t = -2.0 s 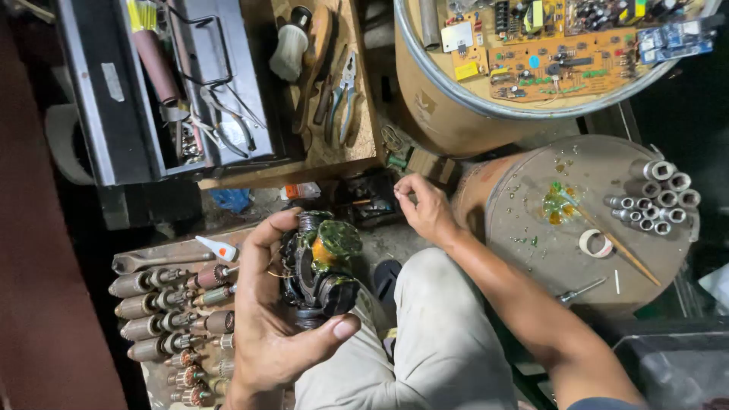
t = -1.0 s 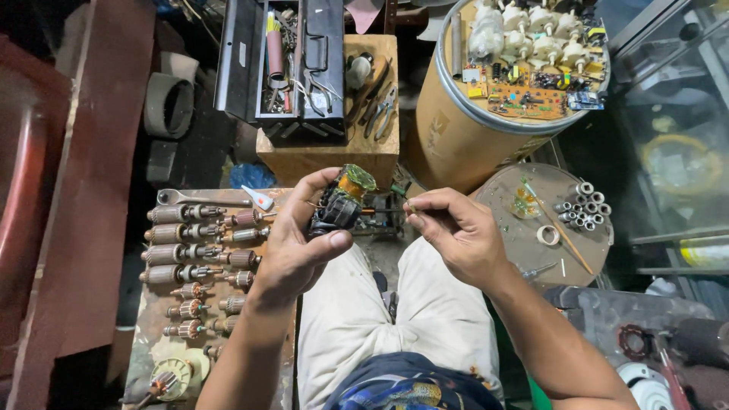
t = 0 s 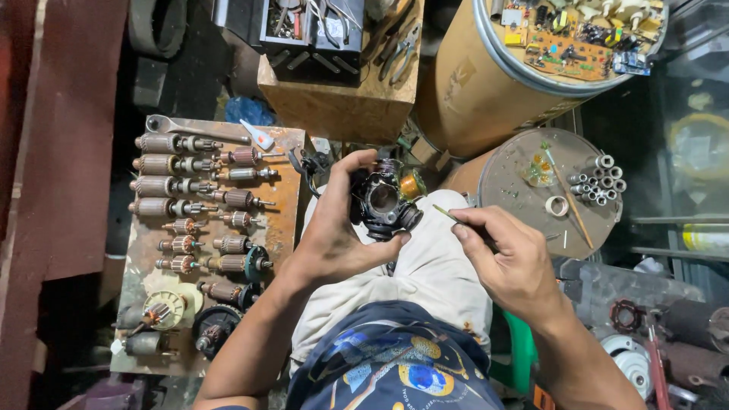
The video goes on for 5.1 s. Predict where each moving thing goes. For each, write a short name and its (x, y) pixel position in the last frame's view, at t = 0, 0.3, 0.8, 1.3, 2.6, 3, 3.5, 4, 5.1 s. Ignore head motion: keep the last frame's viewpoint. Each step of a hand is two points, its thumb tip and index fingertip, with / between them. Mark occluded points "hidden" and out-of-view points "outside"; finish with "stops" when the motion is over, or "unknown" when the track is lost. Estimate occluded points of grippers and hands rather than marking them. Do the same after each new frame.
black stator with copper coil: (385, 200) (387, 206) (376, 187) (384, 190) (387, 205) (373, 188) (387, 207) (386, 208) (379, 196)
thin green stick: (449, 214) (449, 221) (454, 210) (459, 196) (432, 177) (438, 213) (430, 177) (439, 194) (437, 219)
left hand: (400, 236)/(371, 152) (407, 244)/(385, 160) (400, 223)/(372, 142) (395, 215)/(376, 169) (372, 187)/(391, 191) (356, 171)/(369, 176) (374, 187)/(388, 191) (377, 191)/(387, 192) (363, 180)/(376, 182)
right hand: (459, 226)/(452, 214) (462, 232)/(454, 225) (473, 221)/(463, 213) (482, 206)/(473, 197) (447, 178)/(439, 176) (456, 217)/(445, 215) (444, 175)/(436, 175) (460, 193)/(451, 195) (452, 219)/(445, 224)

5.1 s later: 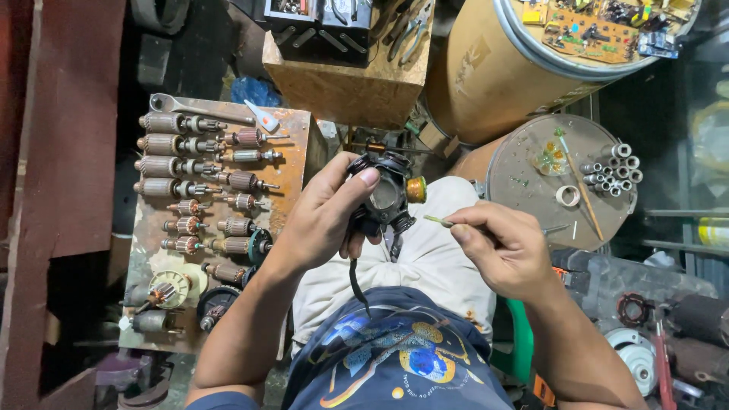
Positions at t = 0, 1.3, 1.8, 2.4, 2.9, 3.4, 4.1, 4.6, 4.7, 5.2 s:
black stator with copper coil: (384, 194) (390, 200) (375, 194) (387, 205) (384, 203) (385, 205) (394, 218) (394, 215) (397, 221) (396, 214)
thin green stick: (440, 221) (443, 207) (436, 219) (439, 219) (438, 221) (437, 226) (447, 196) (447, 203) (448, 189) (445, 198)
left hand: (370, 176)/(382, 180) (379, 182)/(391, 184) (353, 178)/(371, 177) (374, 189)/(386, 191) (372, 187)/(384, 188) (373, 187)/(383, 190) (383, 199)/(393, 198) (381, 198)/(392, 196) (386, 204)/(396, 204) (386, 195)/(395, 197)
right hand: (455, 222)/(447, 227) (464, 205)/(454, 214) (454, 220)/(443, 225) (459, 218)/(448, 223) (461, 222)/(450, 227) (456, 226)/(448, 236) (466, 195)/(457, 200) (466, 204)/(456, 207) (466, 190)/(455, 195) (463, 194)/(454, 199)

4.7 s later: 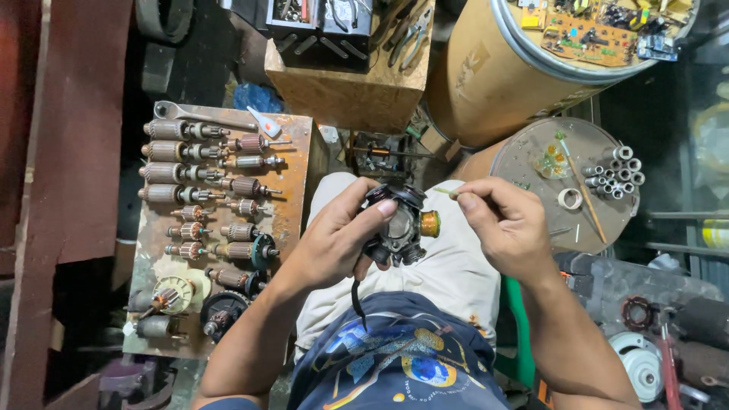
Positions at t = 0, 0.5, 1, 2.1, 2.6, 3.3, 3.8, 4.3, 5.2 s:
black stator with copper coil: (398, 224) (396, 218) (392, 216) (397, 218) (396, 222) (390, 212) (397, 225) (383, 207) (388, 217)
thin green stick: (448, 192) (445, 201) (443, 209) (447, 200) (445, 203) (430, 227) (437, 205) (430, 222) (437, 215)
left hand: (386, 208)/(396, 207) (386, 199)/(395, 201) (383, 198)/(392, 198) (382, 200)/(393, 197) (385, 204)/(393, 202) (377, 196)/(391, 195) (387, 207)/(397, 206) (367, 190)/(378, 188) (372, 197)/(389, 195)
right hand: (466, 193)/(455, 198) (463, 198)/(454, 203) (459, 209)/(449, 212) (465, 197)/(455, 204) (463, 201)/(455, 206) (449, 227)/(441, 237) (453, 201)/(447, 209) (446, 226)/(440, 225) (446, 219)/(442, 221)

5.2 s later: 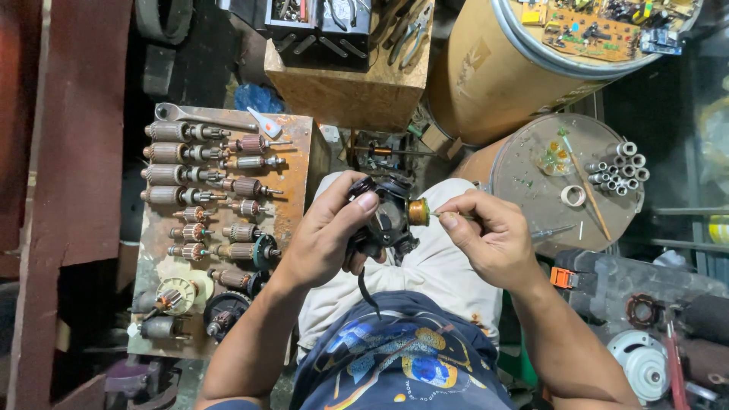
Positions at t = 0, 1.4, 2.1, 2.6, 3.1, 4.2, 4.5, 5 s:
black stator with copper coil: (386, 216) (385, 208) (393, 227) (386, 206) (393, 226) (383, 221) (386, 209) (393, 232)
left hand: (370, 197)/(388, 195) (368, 190)/(381, 186) (382, 208)/(399, 206) (369, 193)/(376, 185) (383, 206)/(400, 205) (371, 197)/(389, 203) (371, 193)/(379, 190) (388, 214)/(398, 211)

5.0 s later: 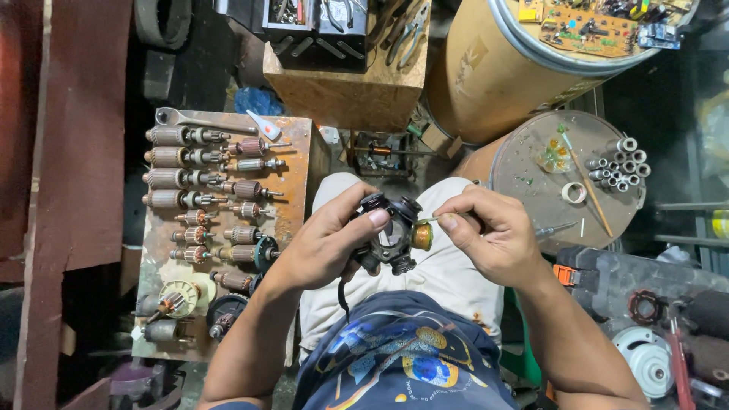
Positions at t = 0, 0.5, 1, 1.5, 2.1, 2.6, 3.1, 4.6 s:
black stator with copper coil: (390, 232) (386, 232) (373, 216) (387, 226) (396, 240) stops
thin green stick: (428, 220) (428, 219) (425, 223) (438, 215) (445, 210) (443, 223) (436, 220) (434, 213)
left hand: (384, 214)/(394, 211) (379, 211)/(392, 217) (359, 192)/(379, 193) (366, 240)/(384, 208) (387, 283)/(397, 244) (407, 288)/(389, 261) (407, 290)/(395, 262) (410, 290)/(404, 251)
right hand: (444, 214)/(439, 219) (444, 210)/(438, 216) (435, 222)/(429, 227) (449, 215)/(443, 216) (461, 212)/(454, 209) (460, 219)/(452, 215) (454, 217)/(448, 218) (454, 216)/(448, 214)

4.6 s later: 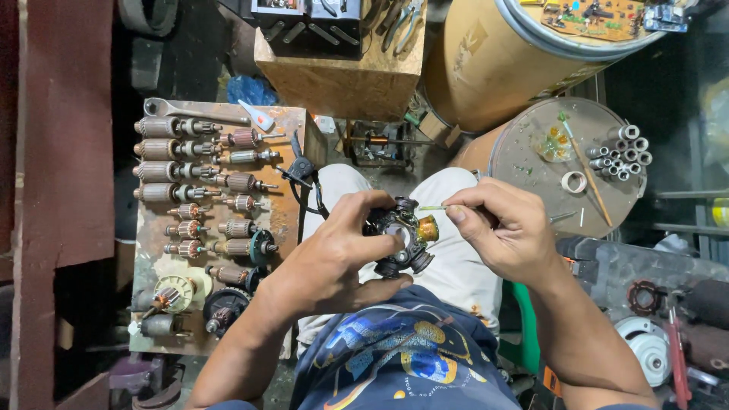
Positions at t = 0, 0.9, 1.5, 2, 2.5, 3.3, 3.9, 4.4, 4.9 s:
black stator with copper coil: (396, 237) (383, 219) (393, 232) (399, 243) (387, 224) (396, 236) (396, 240) (382, 220) (392, 233)
thin green stick: (433, 207) (430, 227) (434, 222) (433, 223) (437, 229) (438, 223) (441, 221) (433, 228) (437, 227)
left hand: (409, 288)/(402, 247) (400, 269)/(391, 227) (406, 274)/(399, 243) (406, 294)/(403, 259) (402, 269)/(393, 235) (408, 274)/(397, 250) (406, 286)/(400, 254) (400, 259)/(389, 227) (402, 269)/(391, 243)
right hand: (453, 211)/(448, 209) (449, 232)/(442, 229) (452, 224)/(446, 221) (452, 220)/(444, 221) (449, 234)/(442, 230) (458, 224)/(453, 219) (452, 222)/(447, 223) (454, 233)/(449, 228) (459, 230)/(453, 224)

